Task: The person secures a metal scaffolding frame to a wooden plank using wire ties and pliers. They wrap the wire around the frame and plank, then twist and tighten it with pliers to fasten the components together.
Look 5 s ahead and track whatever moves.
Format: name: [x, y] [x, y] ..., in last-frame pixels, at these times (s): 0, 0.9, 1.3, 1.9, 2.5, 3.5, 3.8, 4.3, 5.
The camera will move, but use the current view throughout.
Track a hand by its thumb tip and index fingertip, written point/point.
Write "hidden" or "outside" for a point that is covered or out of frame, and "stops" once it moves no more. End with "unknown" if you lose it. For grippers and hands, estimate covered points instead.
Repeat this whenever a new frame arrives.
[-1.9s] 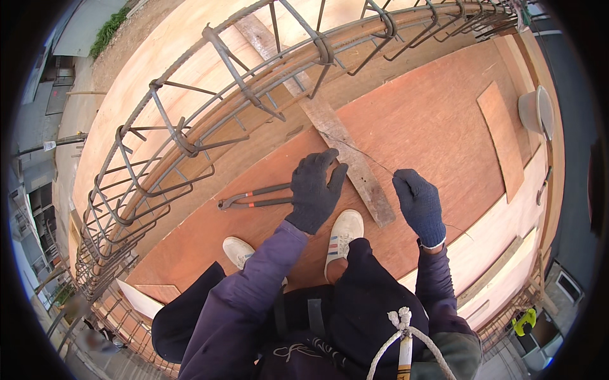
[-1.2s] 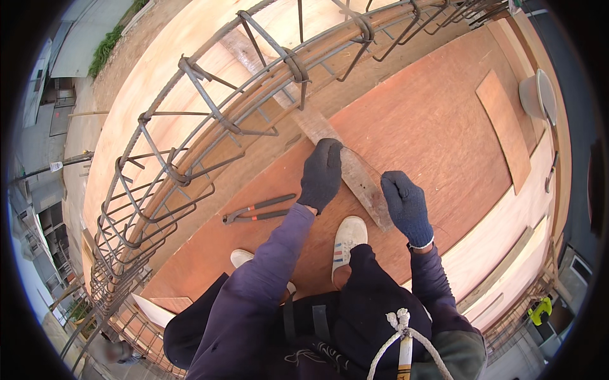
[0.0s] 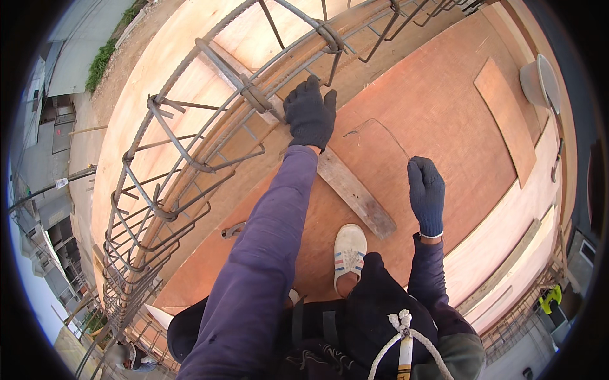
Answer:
thin tie wire: [407, 158] [355, 172] [353, 173] [354, 176] [373, 199] [374, 204] [377, 167] [376, 180] [381, 190]
left hand: [331, 91]/[315, 79] [329, 134]/[329, 135] [320, 139]/[330, 136] [312, 148]/[324, 147] [316, 161]/[325, 158] [316, 185]/[323, 179] [309, 169]/[316, 164] [312, 162]/[320, 158] [321, 166]/[326, 161]
right hand: [413, 164]/[412, 166] [360, 178]/[361, 173] [353, 179]/[352, 174] [355, 179]/[355, 173] [331, 183]/[326, 187] [337, 183]/[334, 188] [345, 186]/[335, 184] [335, 201]/[338, 185] [337, 193]/[339, 190]

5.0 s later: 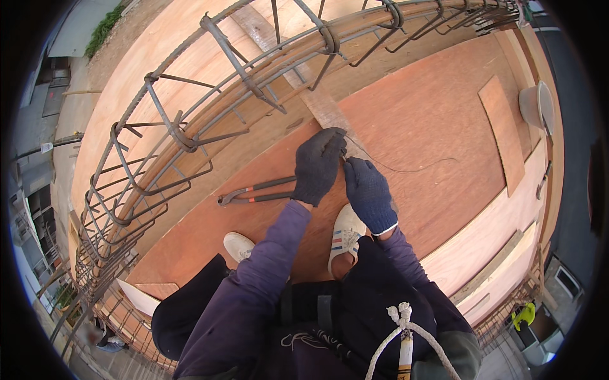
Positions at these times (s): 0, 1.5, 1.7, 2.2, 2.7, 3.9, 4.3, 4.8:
thin tie wire: [392, 169] [382, 120] [373, 97] [357, 86] [373, 94] [363, 95] [363, 95] [369, 95]
cigarette: [405, 359] [405, 359] [405, 359] [405, 359] [350, 212] hidden hidden [177, 182]
left hand: [337, 138]/[341, 135] [334, 78]/[350, 82] [339, 89]/[351, 92] [265, 274]/[314, 256] [314, 259]/[331, 235] [288, 161]/[282, 162] [290, 165]/[285, 164] [170, 208]/[166, 192]
right hand: [349, 167]/[350, 165] [388, 138]/[389, 125] [373, 113]/[377, 101] [360, 95]/[361, 89] [378, 101]/[375, 97] [369, 104]/[366, 99] [369, 105]/[368, 99] [374, 105]/[372, 99]

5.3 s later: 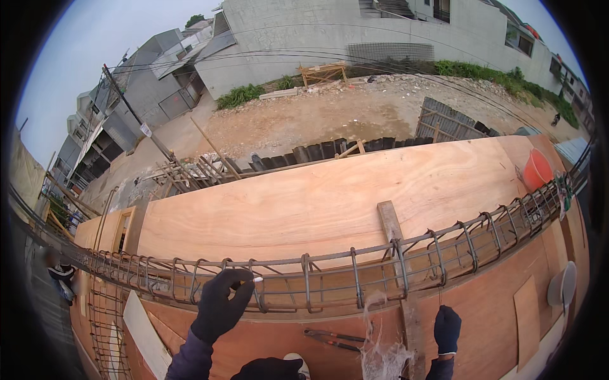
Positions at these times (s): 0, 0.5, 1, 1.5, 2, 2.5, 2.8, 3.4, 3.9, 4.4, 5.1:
thin tie wire: [441, 303] [440, 305] [438, 305] [440, 299] [453, 294] [457, 290] [458, 290] [449, 306] [423, 322] [423, 322] [428, 322]
cigarette: [256, 279] [299, 183] hidden hidden hidden hidden hidden hidden hidden hidden hidden
left hand: [251, 283]/[249, 276] [284, 188]/[281, 172] [351, 372]/[373, 357] [419, 304]/[422, 299] [422, 279]/[429, 276] [416, 272]/[424, 268] [419, 274]/[426, 272] [428, 273]/[431, 275] [432, 272]/[431, 275] [427, 278]/[426, 278] [427, 282]/[433, 283]
right hand: [441, 309]/[441, 306] [440, 312]/[440, 308] [439, 313]/[440, 307] [441, 309]/[442, 300] [455, 299]/[455, 292] [461, 296]/[461, 289] [464, 295]/[464, 288] [454, 315]/[454, 307] [425, 334]/[425, 326] [438, 291]/[439, 287] [433, 293]/[432, 290]

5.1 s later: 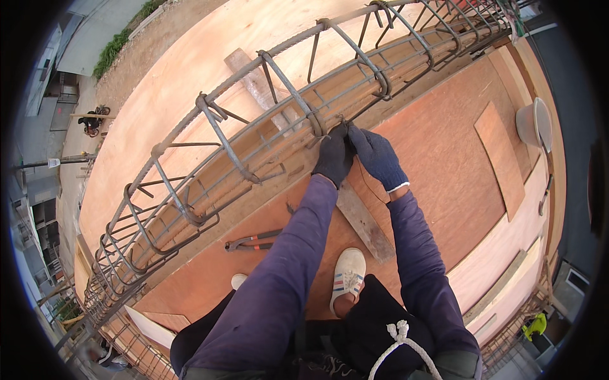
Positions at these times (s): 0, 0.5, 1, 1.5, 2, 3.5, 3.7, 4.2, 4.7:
thin tie wire: [364, 180] [389, 184] [393, 165] [396, 180] [388, 183] [389, 168] stops
pliers with orange and black handles: [255, 241] [255, 241] [255, 241] [255, 241] [255, 241] [256, 247] [281, 248] [412, 191] [398, 145]
left hand: [342, 125]/[350, 125] [344, 127]/[351, 127] [342, 127]/[348, 130] [349, 127]/[342, 133] [346, 122]/[343, 128] [241, 237]/[247, 239] [268, 225]/[270, 226] [357, 140]/[343, 119] [352, 132]/[337, 115]
right hand: [353, 139]/[352, 134] [359, 139]/[359, 137] [350, 139]/[349, 133] [348, 140]/[347, 140] [361, 146]/[359, 146] [278, 253]/[274, 236] [297, 261]/[299, 243] [397, 214]/[397, 197] [398, 164]/[395, 141]

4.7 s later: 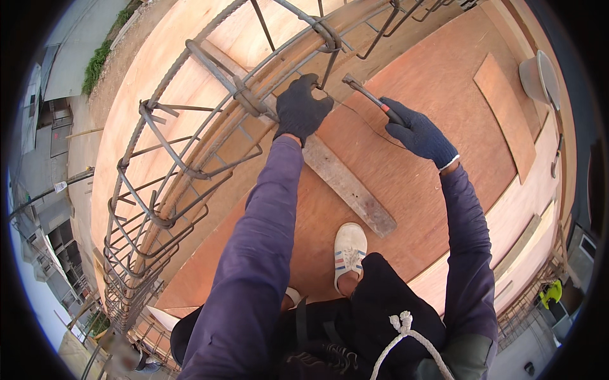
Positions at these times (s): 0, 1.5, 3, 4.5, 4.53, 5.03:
pliers with orange and black handles: [383, 106] [363, 117] [363, 120] [361, 132] stops
left hand: [332, 98]/[314, 83] [334, 103]/[318, 83] [335, 96]/[319, 79] [341, 90]/[320, 88] [341, 90]/[320, 89] [337, 86]/[311, 93]
right hand: [389, 128]/[383, 103] [371, 136]/[365, 120] [377, 144]/[372, 132] [359, 147]/[370, 143] stops

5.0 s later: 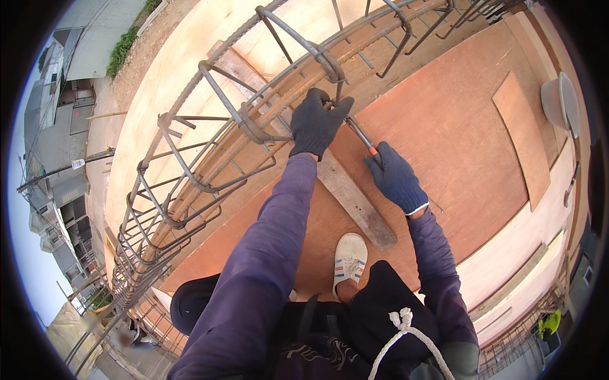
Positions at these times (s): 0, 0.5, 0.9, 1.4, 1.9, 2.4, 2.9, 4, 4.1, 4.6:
pliers with orange and black handles: [372, 150] [367, 143] [405, 135] [361, 138] [399, 134] [379, 140] [378, 135] [369, 150] stops
left hand: [351, 101]/[326, 105] [351, 103]/[325, 106] [349, 107]/[322, 100] [343, 102]/[324, 103] [344, 101]/[325, 101] [338, 115]/[328, 100] [343, 117]/[330, 100] [346, 103]/[326, 107] [346, 104]/[326, 106] [368, 111]/[374, 123]
right hand: [368, 160]/[377, 157] [365, 151]/[368, 156] [392, 152]/[398, 143] [359, 154]/[366, 143] [393, 149]/[399, 146] [376, 152]/[382, 146] [374, 150]/[381, 140] [367, 160]/[370, 165] [368, 159]/[368, 165] [377, 160]/[367, 161]

